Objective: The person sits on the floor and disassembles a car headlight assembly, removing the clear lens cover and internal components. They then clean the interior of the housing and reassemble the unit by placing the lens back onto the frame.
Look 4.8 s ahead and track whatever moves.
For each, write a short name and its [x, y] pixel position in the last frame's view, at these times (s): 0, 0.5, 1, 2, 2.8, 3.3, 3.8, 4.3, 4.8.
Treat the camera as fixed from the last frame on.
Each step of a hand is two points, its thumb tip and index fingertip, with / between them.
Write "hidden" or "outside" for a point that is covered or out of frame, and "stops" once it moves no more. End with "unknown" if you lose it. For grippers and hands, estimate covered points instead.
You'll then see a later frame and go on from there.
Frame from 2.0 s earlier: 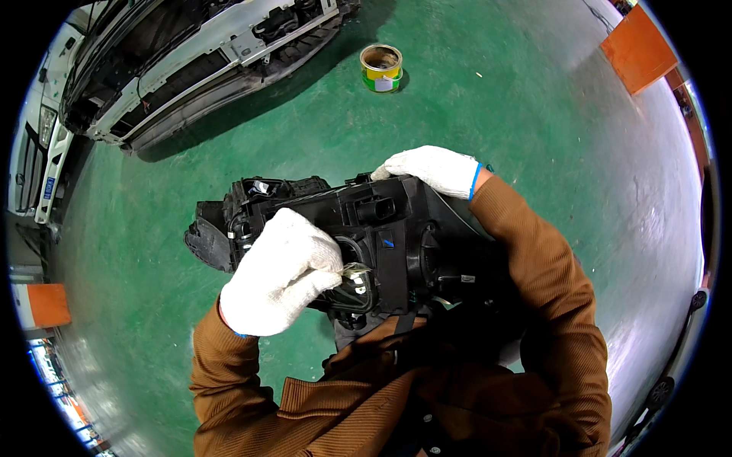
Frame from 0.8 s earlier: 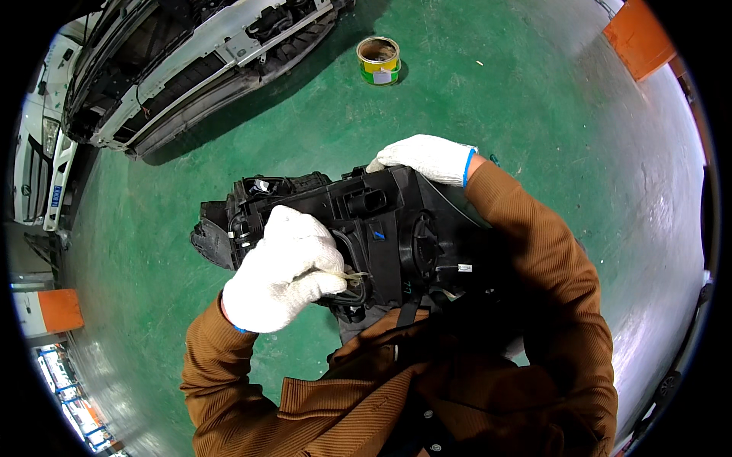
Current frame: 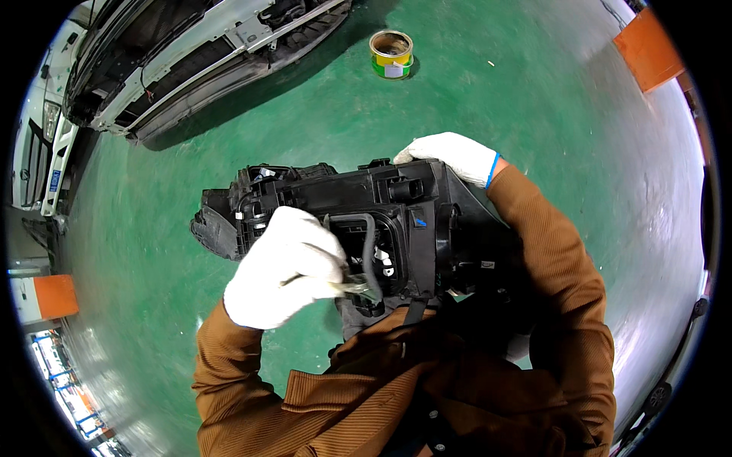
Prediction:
black headlight housing: [383, 234] [378, 234] [368, 227] [352, 239] [360, 241] [368, 241] stops
clear plastic film: [356, 286] [384, 269] [386, 276] [318, 287] [357, 284] [372, 283] [390, 285] [352, 298] [306, 280]
left hand: [341, 295]/[334, 283] [368, 282]/[366, 267] [371, 287]/[365, 275] [309, 329]/[301, 311] [340, 298]/[339, 282] [356, 298]/[352, 282] [372, 298]/[362, 285] [350, 319]/[323, 306] [287, 327]/[269, 303]
right hand: [412, 151]/[398, 163] [386, 209]/[365, 162] [384, 240]/[356, 170] [383, 245]/[350, 177] [377, 250]/[347, 192] [393, 260]/[386, 181] [405, 281]/[389, 197] [407, 286]/[382, 195] [402, 293]/[381, 195]

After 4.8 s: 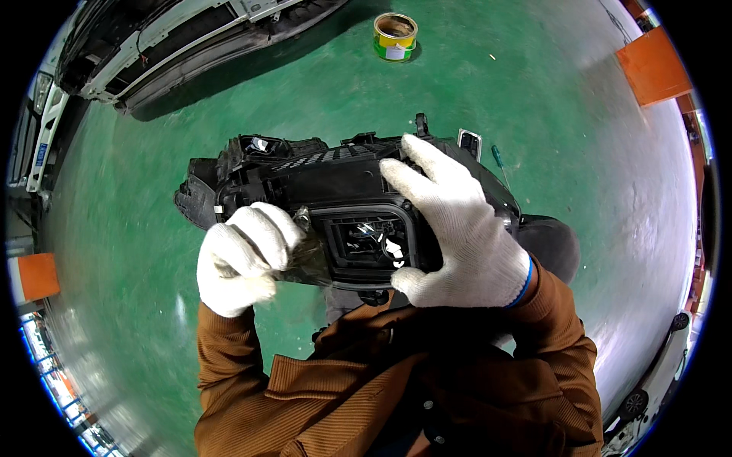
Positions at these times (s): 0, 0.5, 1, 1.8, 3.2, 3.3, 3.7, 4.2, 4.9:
black headlight housing: [368, 217] [357, 217] [355, 214] [343, 222] [328, 224] [330, 223] [331, 222] [328, 221] [324, 225]
clear plastic film: [302, 251] [324, 286] [299, 253] [236, 284] [292, 294] [294, 291] [290, 295] [271, 309] [288, 303]
left hand: [278, 303]/[259, 276] [308, 307]/[289, 295] [263, 290]/[245, 266] [180, 290]/[173, 278] [287, 289]/[277, 292] [288, 287]/[277, 290] [288, 290]/[276, 308] [252, 311]/[259, 309] [287, 310]/[282, 327]
right hand: [403, 272]/[390, 163] [385, 283]/[378, 178] [375, 276]/[372, 177] [374, 276]/[368, 180] [425, 270]/[412, 171] [434, 267]/[411, 169] [437, 261]/[412, 166] [435, 261]/[407, 164] [429, 266]/[402, 163]

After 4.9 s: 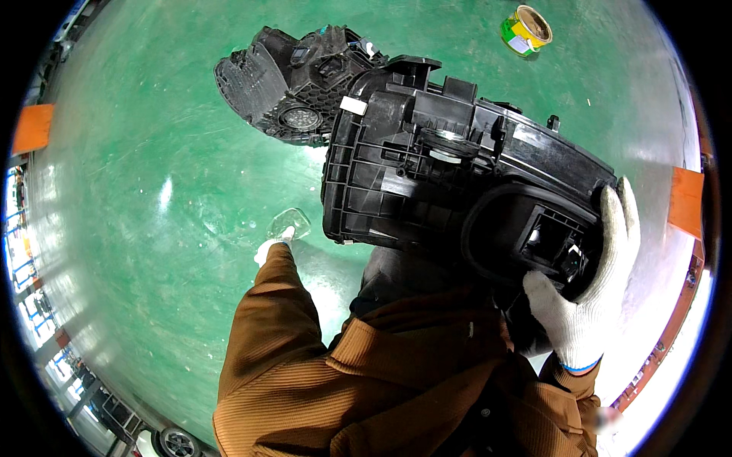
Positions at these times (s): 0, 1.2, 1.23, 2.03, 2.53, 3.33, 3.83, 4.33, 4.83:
black headlight housing: [467, 183] [490, 182] [495, 181] [532, 204] [554, 212] [545, 208] [533, 213] stops
left hand: [287, 232]/[273, 248] [245, 129]/[235, 77] [298, 139]/[276, 59] [472, 191]/[488, 96] [533, 203]/[539, 120] [473, 175]/[492, 104] [423, 219]/[466, 132] [442, 235]/[464, 137] [437, 244]/[473, 177]
right hand: [553, 282]/[608, 188] [522, 272]/[591, 184] [522, 271]/[591, 185] [520, 273]/[596, 195] [551, 268]/[611, 185] [560, 260]/[608, 183] [560, 255]/[610, 183] [555, 256]/[615, 189] [564, 252]/[622, 192]

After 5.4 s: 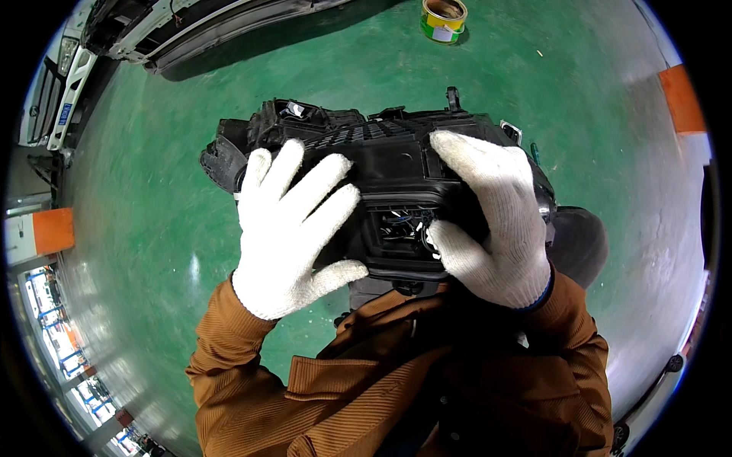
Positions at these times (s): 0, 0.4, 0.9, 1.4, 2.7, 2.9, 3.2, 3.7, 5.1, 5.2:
black headlight housing: [389, 203] [413, 200] [426, 201] [426, 193] [403, 193] [391, 197] [372, 213] [458, 206] [337, 178] [334, 177]
left hand: [367, 274]/[345, 190] [395, 281]/[385, 182] [425, 266]/[429, 150] [417, 238]/[434, 133] [339, 205]/[336, 134] [279, 172]/[267, 127] [266, 118]/[267, 83] [443, 102]/[426, 101] [276, 138]/[284, 140] [276, 139]/[284, 141]
right hand: [457, 225]/[443, 144] [462, 203]/[444, 137] [462, 200]/[449, 136] [462, 200]/[450, 135] [468, 203]/[453, 140] [476, 199]/[458, 143] [481, 208]/[460, 153] [358, 356]/[326, 290] [414, 84]/[384, 96] [409, 77]/[376, 92]

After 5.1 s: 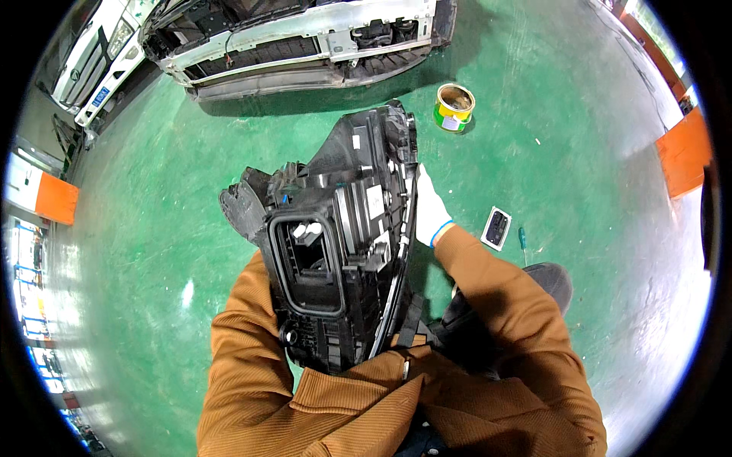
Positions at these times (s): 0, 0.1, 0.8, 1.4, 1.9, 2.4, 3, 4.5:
black headlight housing: [341, 240] [338, 238] [378, 236] [378, 291] [406, 301] [499, 255] [435, 276] [562, 436]
silver-rimmed control module: [496, 228] [496, 228] [496, 228] [496, 228] [496, 228] [496, 229] [494, 178] outside
left hand: [295, 193]/[301, 197] [295, 194]/[300, 198] [296, 203]/[309, 203] [233, 287]/[236, 276] [393, 220]/[391, 220] [423, 213]/[408, 227] [379, 204]/[383, 216] outside
right hand: [419, 168]/[392, 175] [416, 161]/[387, 171] [388, 160]/[375, 172] [335, 202]/[349, 221] [319, 224]/[324, 241] [496, 237]/[503, 241] [501, 189]/[500, 192] outside/[301, 449]

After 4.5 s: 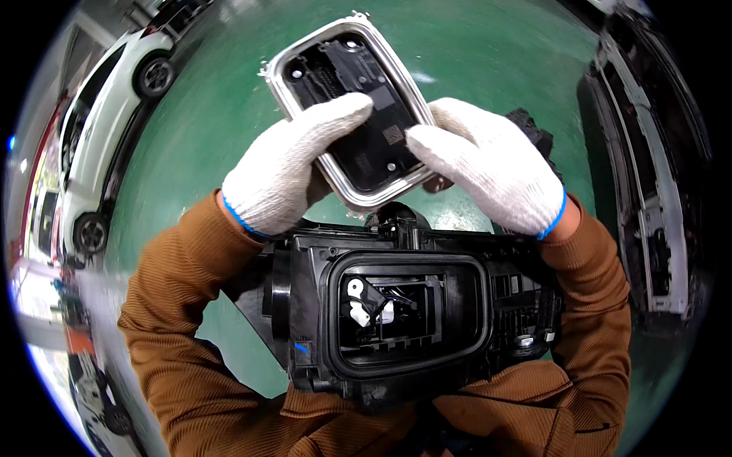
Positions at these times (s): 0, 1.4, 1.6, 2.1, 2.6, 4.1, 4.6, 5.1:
silver-rimmed control module: [352, 112] [385, 126] [392, 128] [408, 128] [416, 141] [447, 140] [448, 163] [417, 163]
left hand: [369, 98]/[385, 109] [409, 121]/[404, 134] [423, 123]/[413, 142] [441, 120]/[426, 145] [452, 139]/[434, 152] [465, 139]/[442, 154] [468, 162]/[456, 169] [426, 157]/[416, 175]
right hand: [419, 128]/[420, 127] [418, 341]/[401, 340] [426, 345]/[417, 340] [459, 341]/[442, 344] [458, 376]/[438, 368] [449, 363]/[443, 368] [435, 385]/[418, 393] [433, 361]/[425, 350]

